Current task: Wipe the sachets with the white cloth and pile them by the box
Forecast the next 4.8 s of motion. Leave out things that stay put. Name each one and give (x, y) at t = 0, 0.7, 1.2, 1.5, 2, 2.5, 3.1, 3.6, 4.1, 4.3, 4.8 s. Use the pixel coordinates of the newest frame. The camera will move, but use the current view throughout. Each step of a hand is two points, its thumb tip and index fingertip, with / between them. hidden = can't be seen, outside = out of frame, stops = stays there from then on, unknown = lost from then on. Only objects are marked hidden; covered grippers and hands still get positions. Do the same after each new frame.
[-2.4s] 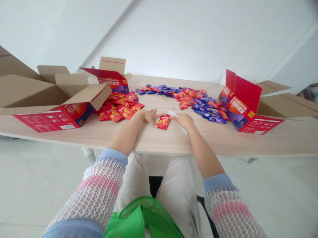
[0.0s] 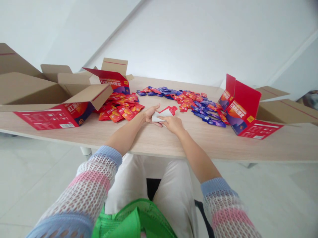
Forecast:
white cloth: (162, 116) (172, 121) (175, 116) (160, 120) (175, 119) (176, 112) (170, 115) (163, 119) (178, 119) (180, 115) (168, 116)
red sachet: (167, 112) (162, 118) (163, 116) (165, 115) (163, 118) (166, 115) (164, 119) stops
left hand: (161, 106)/(166, 117) (163, 116)/(167, 119) (160, 114)/(166, 117) (160, 116)/(167, 116) (159, 114)/(166, 118) (161, 116)/(166, 118) (161, 109)/(167, 116) (161, 117)/(167, 116) (161, 117)/(167, 117) (161, 116)/(166, 117) (161, 114)/(166, 117)
right hand: (161, 122)/(159, 116) (172, 118)/(172, 116) (174, 112)/(175, 109) (162, 121)/(161, 116) (173, 117)/(176, 118) (177, 111)/(179, 109) (173, 117)/(171, 113) (167, 123)/(159, 122) (181, 120)/(176, 118) (184, 116)/(180, 112) (170, 120)/(165, 115)

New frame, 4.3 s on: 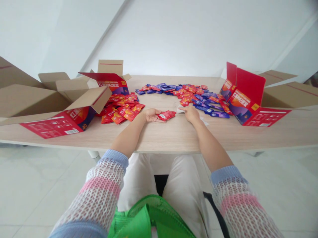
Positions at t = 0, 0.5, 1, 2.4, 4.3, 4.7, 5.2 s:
white cloth: (182, 110) (170, 112) (167, 117) (179, 112) (184, 111) (170, 111) (163, 115)
left hand: (162, 113)/(168, 113) (163, 111)/(168, 114) (163, 114)/(167, 114) (160, 122)/(169, 114) (162, 114)/(168, 112) (162, 113)/(168, 112) (164, 110)/(168, 113)
right hand: (186, 111)/(181, 107) (172, 116)/(166, 112) (172, 120)/(165, 122) (179, 112)/(180, 112) (185, 111)/(181, 109) (175, 112)/(169, 107) (167, 119)/(161, 119)

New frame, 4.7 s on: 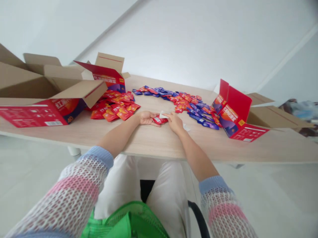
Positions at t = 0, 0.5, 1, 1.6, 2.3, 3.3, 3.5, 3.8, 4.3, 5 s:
white cloth: (165, 116) (157, 119) (174, 123) (192, 127) (161, 116) (164, 117) (162, 117) (165, 117) (169, 117) (166, 122)
left hand: (157, 116)/(163, 116) (159, 114)/(163, 117) (157, 120)/(163, 118) (155, 124)/(164, 120) (157, 125)/(165, 120) (157, 117)/(162, 119) (156, 116)/(162, 118) (157, 111)/(163, 119) (162, 113)/(164, 118) (156, 117)/(162, 118)
right hand: (170, 117)/(164, 111) (161, 123)/(155, 122) unknown

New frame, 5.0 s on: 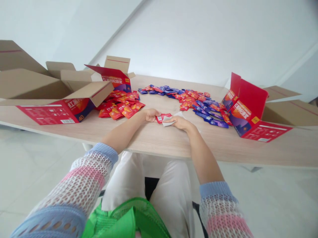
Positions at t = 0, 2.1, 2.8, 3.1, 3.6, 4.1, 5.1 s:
white cloth: (170, 120) (189, 107) (172, 114) (173, 113) (190, 112) (174, 115) (175, 116)
red sachet: (163, 118) (160, 109) (174, 119) (175, 118) (178, 119) (177, 118) (176, 115)
left hand: (160, 115)/(166, 115) (156, 112)/(156, 111) (170, 118)/(170, 120) (173, 121)/(172, 122) (174, 125)/(173, 126) (175, 124)/(175, 124) (171, 121)/(170, 122)
right hand: (168, 125)/(163, 122) (191, 111)/(191, 106) (175, 116)/(172, 115) (176, 115)/(177, 112) (191, 109)/(188, 105) (178, 116)/(174, 114) (179, 118)/(174, 114)

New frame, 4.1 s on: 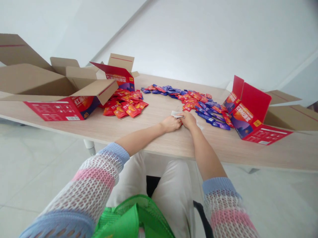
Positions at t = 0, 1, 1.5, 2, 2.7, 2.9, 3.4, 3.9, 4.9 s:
white cloth: (177, 115) (178, 116) (188, 114) (180, 115) (189, 114) (188, 112) (183, 116) (190, 120) (203, 126)
red sachet: (180, 118) (180, 115) (179, 116) (180, 119) (180, 117) (180, 116) (178, 119) (183, 116) (147, 102)
left hand: (178, 124)/(178, 125) (175, 121)/(173, 122) (175, 121)/(174, 122) (176, 121)/(174, 123) (173, 121)/(172, 123) (173, 121)/(173, 121) (173, 121)/(173, 122) (175, 120)/(175, 121) (151, 107)/(150, 108)
right hand: (181, 117)/(177, 114) (182, 119)/(177, 115) (190, 115)/(186, 111) (183, 118)/(179, 113) (190, 116)/(188, 111) (189, 114)/(187, 109) (184, 119)/(181, 115) unknown

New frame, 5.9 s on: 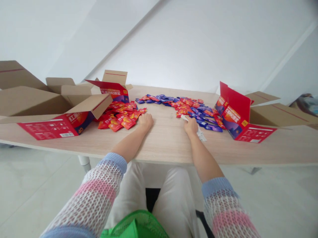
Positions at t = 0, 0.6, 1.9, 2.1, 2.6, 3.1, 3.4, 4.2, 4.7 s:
white cloth: (197, 131) (192, 122) (195, 132) (187, 125) (174, 123) (179, 129) (181, 132) (184, 129) (184, 130)
purple sachet: hidden hidden (188, 119) (179, 119) (165, 123) (164, 134) (167, 134) (166, 132) (169, 133)
left hand: (151, 120)/(149, 119) (150, 119)/(148, 118) (152, 120)/(150, 118) (154, 120)/(152, 119) (164, 124)/(166, 122) (163, 124)/(162, 123) (163, 125)/(158, 127) (158, 117)/(156, 119) (173, 135)/(167, 125)
right hand: (187, 120)/(187, 116) (190, 122)/(203, 118) (187, 125)/(192, 122) (182, 126)/(184, 123) (173, 122)/(173, 120) unknown

